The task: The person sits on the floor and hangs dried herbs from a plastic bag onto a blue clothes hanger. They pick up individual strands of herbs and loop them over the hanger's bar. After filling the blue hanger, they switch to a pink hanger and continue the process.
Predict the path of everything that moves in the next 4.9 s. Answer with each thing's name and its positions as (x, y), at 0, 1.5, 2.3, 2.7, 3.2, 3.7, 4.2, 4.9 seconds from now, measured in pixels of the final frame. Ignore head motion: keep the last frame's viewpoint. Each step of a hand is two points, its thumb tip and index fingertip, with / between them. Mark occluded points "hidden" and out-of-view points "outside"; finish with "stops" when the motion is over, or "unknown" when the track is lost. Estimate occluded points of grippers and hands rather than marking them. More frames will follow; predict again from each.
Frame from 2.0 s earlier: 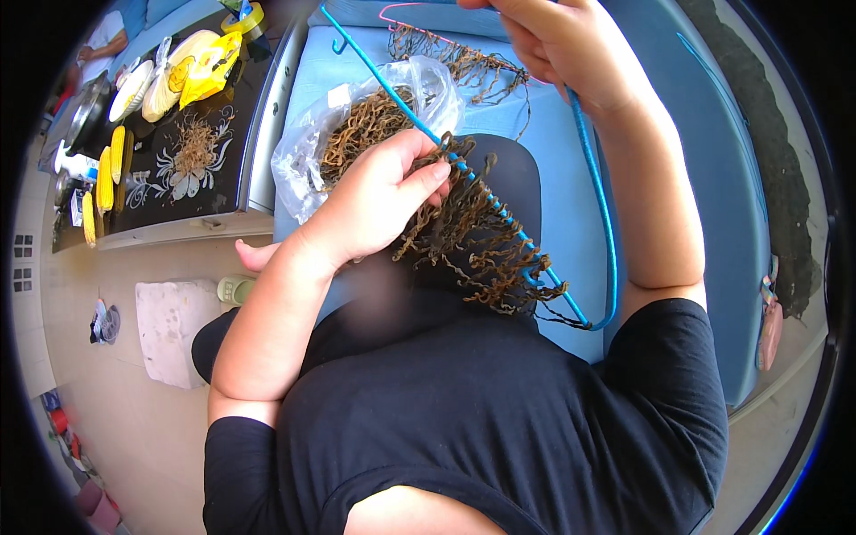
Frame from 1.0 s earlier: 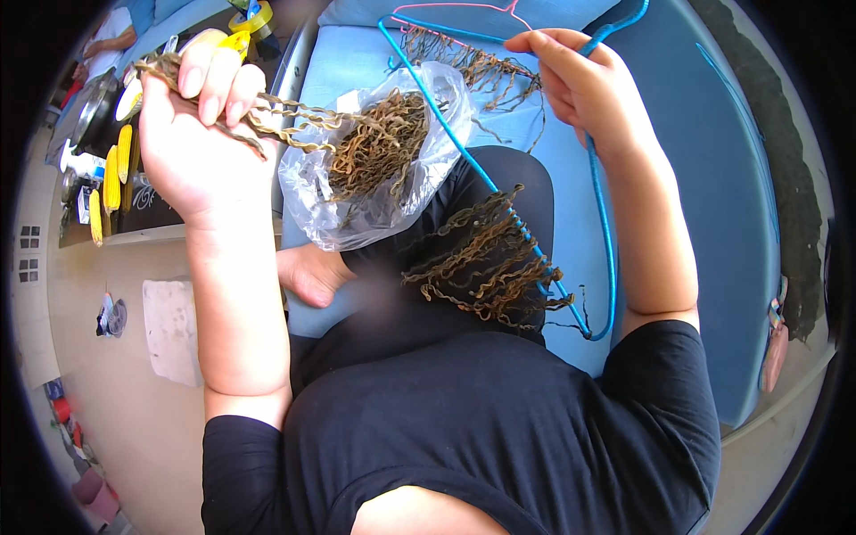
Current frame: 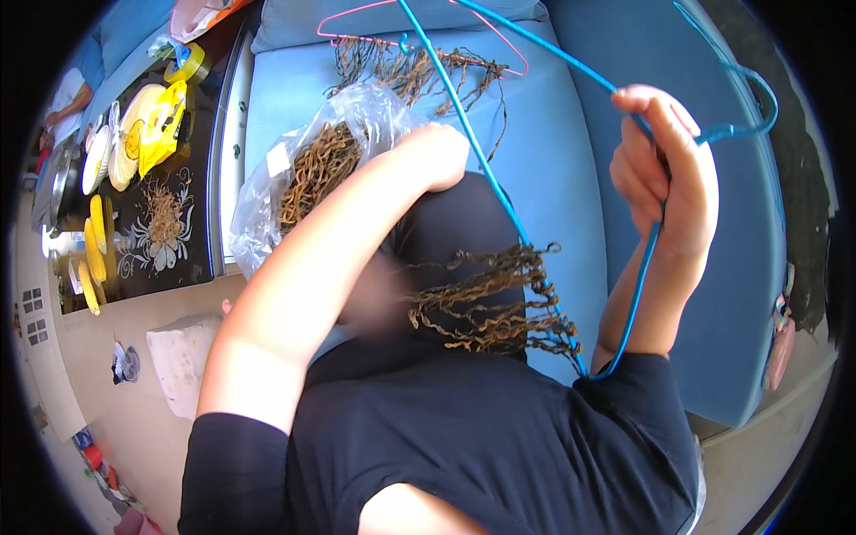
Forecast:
blue clothes hanger: (488, 174) (259, 350) (176, 479) (157, 458) (165, 459) (184, 394) (184, 372) (194, 367)
left hand: (457, 163)/(455, 163) (350, 405)/(351, 286) (204, 487)/(227, 378) (151, 440)/(153, 414) (163, 443)/(164, 418) (185, 369)/(192, 349) (186, 330)/(191, 318) (197, 319)/(201, 310)

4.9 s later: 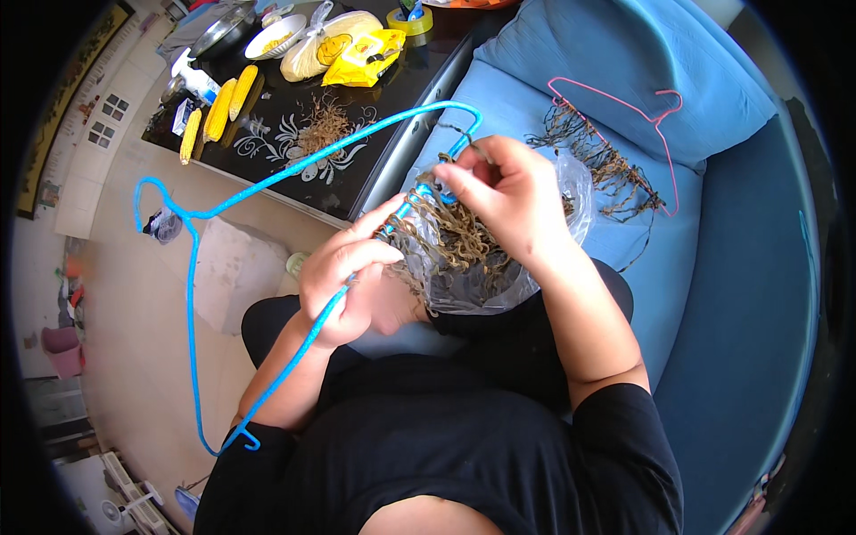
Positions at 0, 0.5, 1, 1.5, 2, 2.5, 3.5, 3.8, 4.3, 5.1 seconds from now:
blue clothes hanger: (341, 293) (351, 299) (361, 313) (363, 312) (370, 314) (370, 305) (280, 275) (268, 295) (321, 331) (376, 327)
bunch of dried herb strands: (455, 150) (465, 151) (480, 152) (478, 148) (517, 137) (506, 133) (576, 175) (529, 195) hidden hidden
left hand: (379, 253)/(392, 249) (388, 259)/(403, 253) (407, 265)/(414, 260) (412, 263)/(417, 258) (419, 263)/(427, 266) (420, 262)/(424, 262) (305, 244)/(314, 229) (295, 255)/(304, 242) (360, 278)/(369, 274) (425, 279)/(428, 274)
right hand: (454, 170)/(476, 170) (466, 169)/(474, 161) (486, 170)/(490, 166) (467, 165)/(483, 168) (523, 135)/(540, 136) (513, 124)/(522, 130) (632, 117)/(613, 130) (536, 176)/(534, 175) (409, 210)/(415, 174) (519, 146)/(518, 139)

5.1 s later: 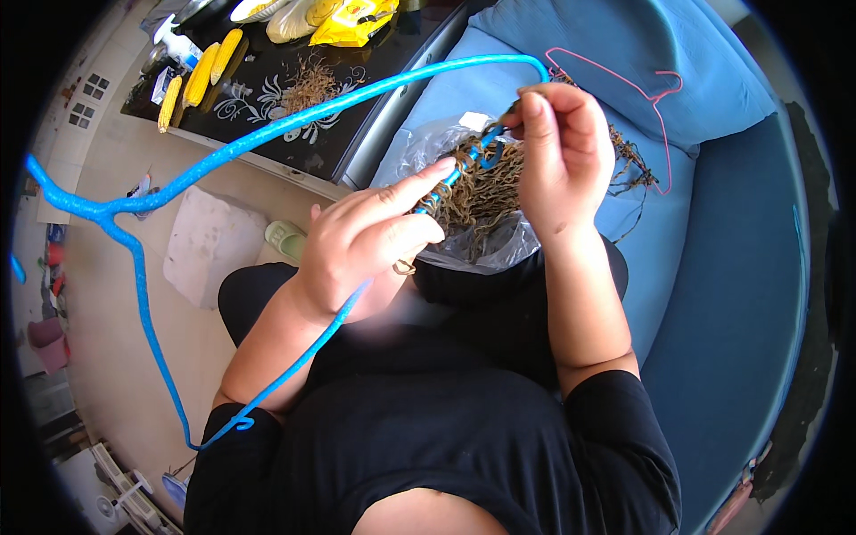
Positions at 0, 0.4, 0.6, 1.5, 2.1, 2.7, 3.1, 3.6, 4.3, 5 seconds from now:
blue clothes hanger: (364, 288) (360, 261) (346, 252) (356, 257) (364, 257) (359, 252) (367, 253) (361, 252) (353, 259) (300, 218)
bunch of dried herb strands: (512, 114) (589, 94) (582, 105) (624, 139) (471, 175) (471, 197) (492, 176) (576, 129) (615, 136) (531, 153)
left hand: (418, 235)/(423, 228) (404, 219)/(410, 210) (389, 213)/(399, 204) (396, 217)/(409, 207) (401, 217)/(415, 207) (398, 208)/(413, 197) (405, 212)/(420, 202) (399, 215)/(416, 202) (398, 214)/(413, 206) (344, 174)/(359, 158)
right hand: (526, 97)/(524, 90) (629, 85)/(611, 79) (624, 93)/(614, 90) (693, 124)/(661, 106) (472, 166)/(457, 142) (455, 186)/(460, 163) (478, 161)/(466, 139) (546, 125)/(553, 101) (657, 107)/(647, 104) (541, 109)/(541, 109)

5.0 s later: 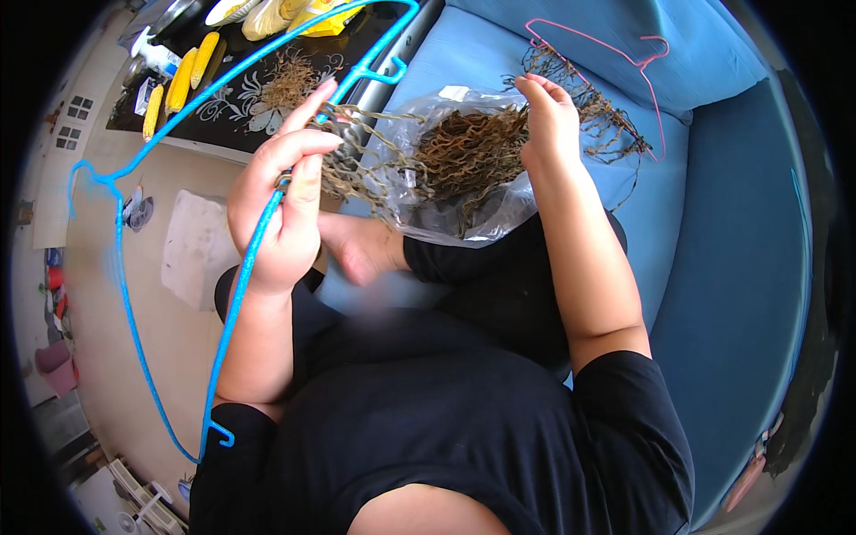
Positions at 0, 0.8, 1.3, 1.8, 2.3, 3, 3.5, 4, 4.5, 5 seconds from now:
blue clothes hanger: (273, 203) (291, 243) (290, 91) (283, 87) (287, 95) (295, 87) (304, 86) (304, 88) (303, 96) (285, 108)
bunch of dried herb strands: hidden hidden hidden hidden hidden (343, 135) (341, 143) (348, 119) (345, 133) (309, 121)
left hand: (314, 154)/(328, 137) (387, 221)/(398, 202) (323, 114)/(316, 94) (304, 106)/(289, 97) (315, 107)/(305, 86) (337, 115)/(328, 105) (335, 123)/(332, 109) (341, 111)/(342, 102) (327, 114)/(326, 111) (305, 106)/(295, 101)
right hand: (521, 77)/(522, 78) (501, 92)/(481, 121) (541, 82)/(510, 101) (533, 86)/(494, 102) (517, 96)/(485, 109) (523, 87)/(486, 107) (525, 83)/(492, 102) (520, 85)/(487, 106) (508, 90)/(493, 68) (480, 116)/(468, 77)

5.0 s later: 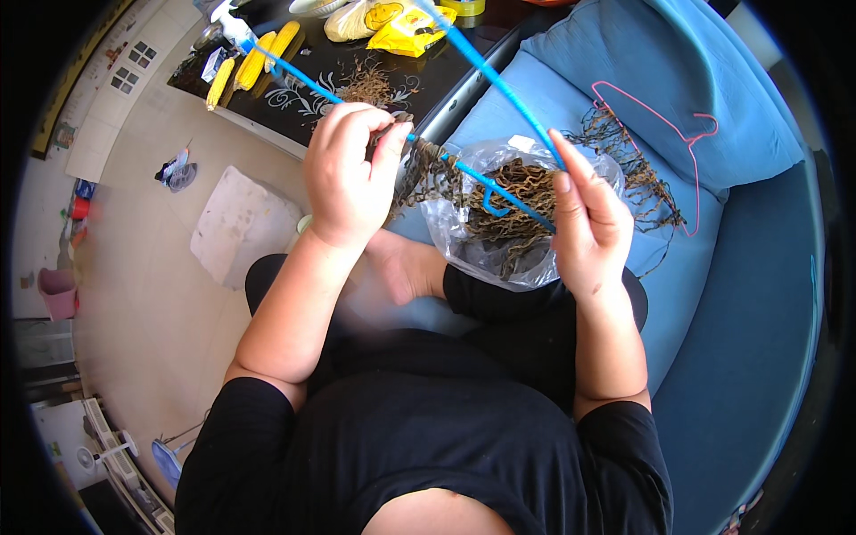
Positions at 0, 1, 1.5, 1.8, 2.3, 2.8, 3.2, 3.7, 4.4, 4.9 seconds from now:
blue clothes hanger: (381, 123) (409, 104) (405, 109) (408, 115) (423, 124) (446, 107) (462, 106) (574, 106) (568, 65) (473, 77)
bunch of dried herb strands: (399, 140) (403, 135) (407, 133) (402, 136) (347, 120) (268, 175) (410, 220) (411, 116) (564, 184) hidden
bunch of dried herb strands: hidden hidden hidden hidden (453, 170) (466, 157) (474, 149) (530, 116) (565, 105) (505, 132)
left hand: (397, 126)/(389, 119) (435, 146)/(424, 135) (432, 139)/(422, 142) (421, 133)/(413, 134) (326, 90)/(342, 80) (173, 110)/(189, 113) (417, 234)/(402, 229) (434, 140)/(431, 133) (563, 228)/(576, 207) (491, 123)/(484, 110)
right hand: (552, 177)/(550, 140) (589, 156)/(577, 128) (580, 153)/(571, 129) (564, 162)/(564, 131) (562, 160)/(562, 134) (591, 149)/(586, 126) (600, 147)/(594, 124) (666, 153)/(659, 126) (670, 150)/(664, 128) (636, 156)/(627, 127)

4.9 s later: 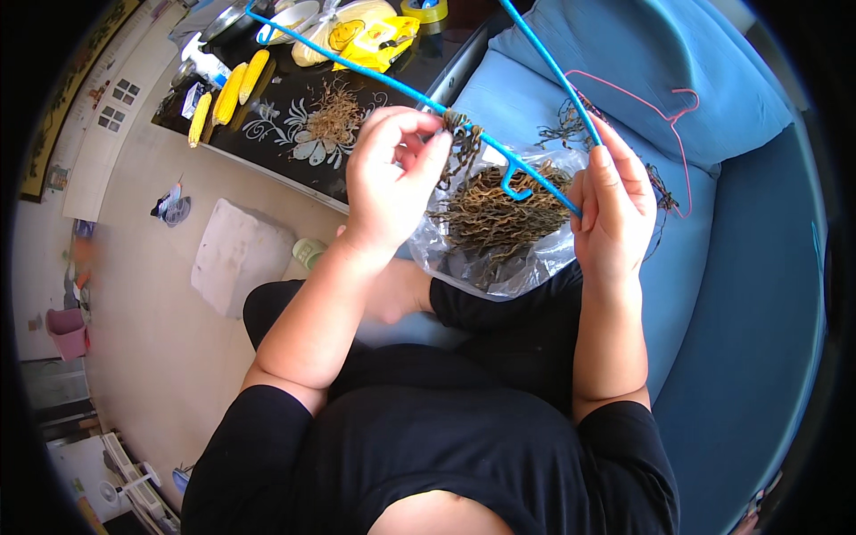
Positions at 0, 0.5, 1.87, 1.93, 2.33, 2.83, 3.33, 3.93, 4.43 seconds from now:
blue clothes hanger: (415, 95) (399, 112) (407, 108) (407, 107) (390, 112) (389, 122) (363, 142) (359, 170) (349, 168)
bunch of dried herb strands: (459, 144) (447, 162) (428, 188) (426, 189) (417, 167) (405, 182) (391, 191) (384, 202) (377, 203)
left hand: (443, 138)/(433, 126) (442, 152)/(427, 142) (440, 176)/(456, 191) (435, 171)/(449, 188) (425, 169)/(433, 189) (423, 173)/(437, 174) (409, 200)/(425, 208) (397, 215)/(400, 228) (392, 216)/(394, 231)
right hand: (599, 149)/(587, 119) (579, 155)/(568, 124) (581, 148)/(569, 122) (574, 148)/(563, 121) (557, 157)/(549, 125) (547, 160)/(543, 125) (466, 231)/(475, 225) (452, 245)/(471, 253) (439, 250)/(459, 258)

